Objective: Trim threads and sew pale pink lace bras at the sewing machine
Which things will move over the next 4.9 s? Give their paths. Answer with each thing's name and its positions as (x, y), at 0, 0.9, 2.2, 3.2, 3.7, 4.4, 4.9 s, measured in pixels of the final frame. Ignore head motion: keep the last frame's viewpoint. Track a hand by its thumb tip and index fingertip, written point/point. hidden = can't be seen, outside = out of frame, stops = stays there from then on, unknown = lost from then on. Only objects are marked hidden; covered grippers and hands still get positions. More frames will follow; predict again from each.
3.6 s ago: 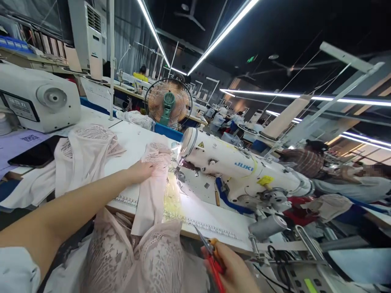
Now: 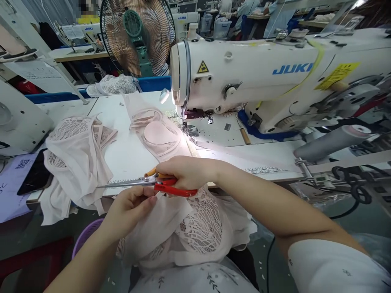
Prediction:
red and orange handled scissors: (153, 184) (144, 186) (132, 185) hidden hidden (199, 206) (266, 201)
pale pink lace bra: (168, 230) (170, 230) (171, 227) (159, 242) (154, 244) (179, 247) (182, 249)
left hand: (157, 197)/(157, 201) (152, 201)/(153, 196) (142, 194)/(140, 194) (144, 193)/(145, 202) (144, 195)/(145, 206) (171, 230)/(170, 220) (167, 225)/(175, 222)
right hand: (166, 191)/(172, 182) (164, 190)/(164, 185) (160, 183)/(159, 179) unknown

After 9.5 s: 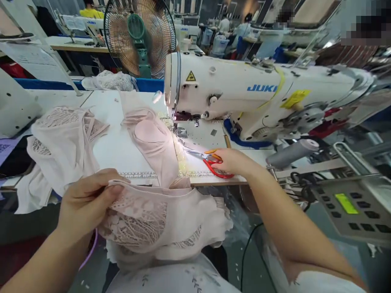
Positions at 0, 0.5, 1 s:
pale pink lace bra: (150, 218) (146, 218) (143, 226)
left hand: (123, 184)/(122, 184) (114, 188)/(111, 187) (122, 180)/(115, 178)
right hand: (214, 163)/(218, 164) (157, 216)/(148, 197) (157, 217)/(163, 221)

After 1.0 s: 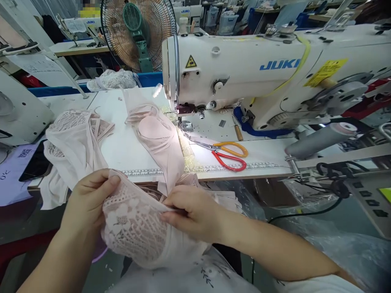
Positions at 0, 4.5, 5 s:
pale pink lace bra: (147, 226) (167, 228) (161, 219)
left hand: (123, 181)/(118, 179) (163, 181)/(150, 193) (176, 176)/(167, 183)
right hand: (160, 217)/(168, 220) (233, 232)/(230, 232) (177, 169)/(182, 172)

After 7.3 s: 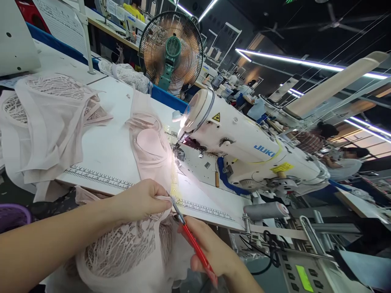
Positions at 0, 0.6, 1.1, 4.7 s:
red and orange handled scissors: (186, 228) (183, 227) (192, 225) (272, 242)
pale pink lace bra: (125, 254) (127, 250) (136, 246) hidden
pale pink lace bra: (150, 146) (150, 146) (150, 146) (146, 215)
left hand: (171, 205)/(161, 213) (172, 204)/(161, 210) (169, 207)/(163, 216) (111, 188)/(124, 179)
right hand: (196, 271)/(181, 238) (175, 242)/(190, 239) (183, 240)/(200, 235) outside/(235, 269)

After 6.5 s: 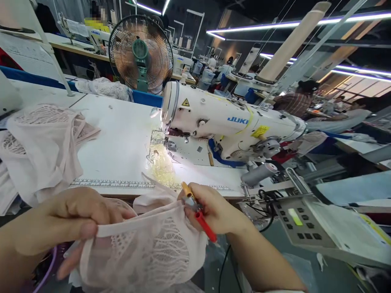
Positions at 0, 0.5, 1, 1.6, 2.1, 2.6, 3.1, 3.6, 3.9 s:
red and orange handled scissors: (194, 208) (181, 209) (192, 218) (157, 211) (185, 201) (200, 196) (195, 185) (199, 175) (208, 171)
pale pink lace bra: (141, 244) (127, 235) (139, 242) (130, 243) (134, 233) (133, 209) (130, 208) (155, 206) (169, 205)
right hand: (191, 215)/(193, 209) (187, 217)/(186, 211) (202, 220)/(203, 216) (167, 214)/(164, 211) (186, 207)/(191, 202) (190, 197)/(194, 199) (192, 193)/(201, 192) (199, 189)/(208, 185) (206, 186)/(210, 183)

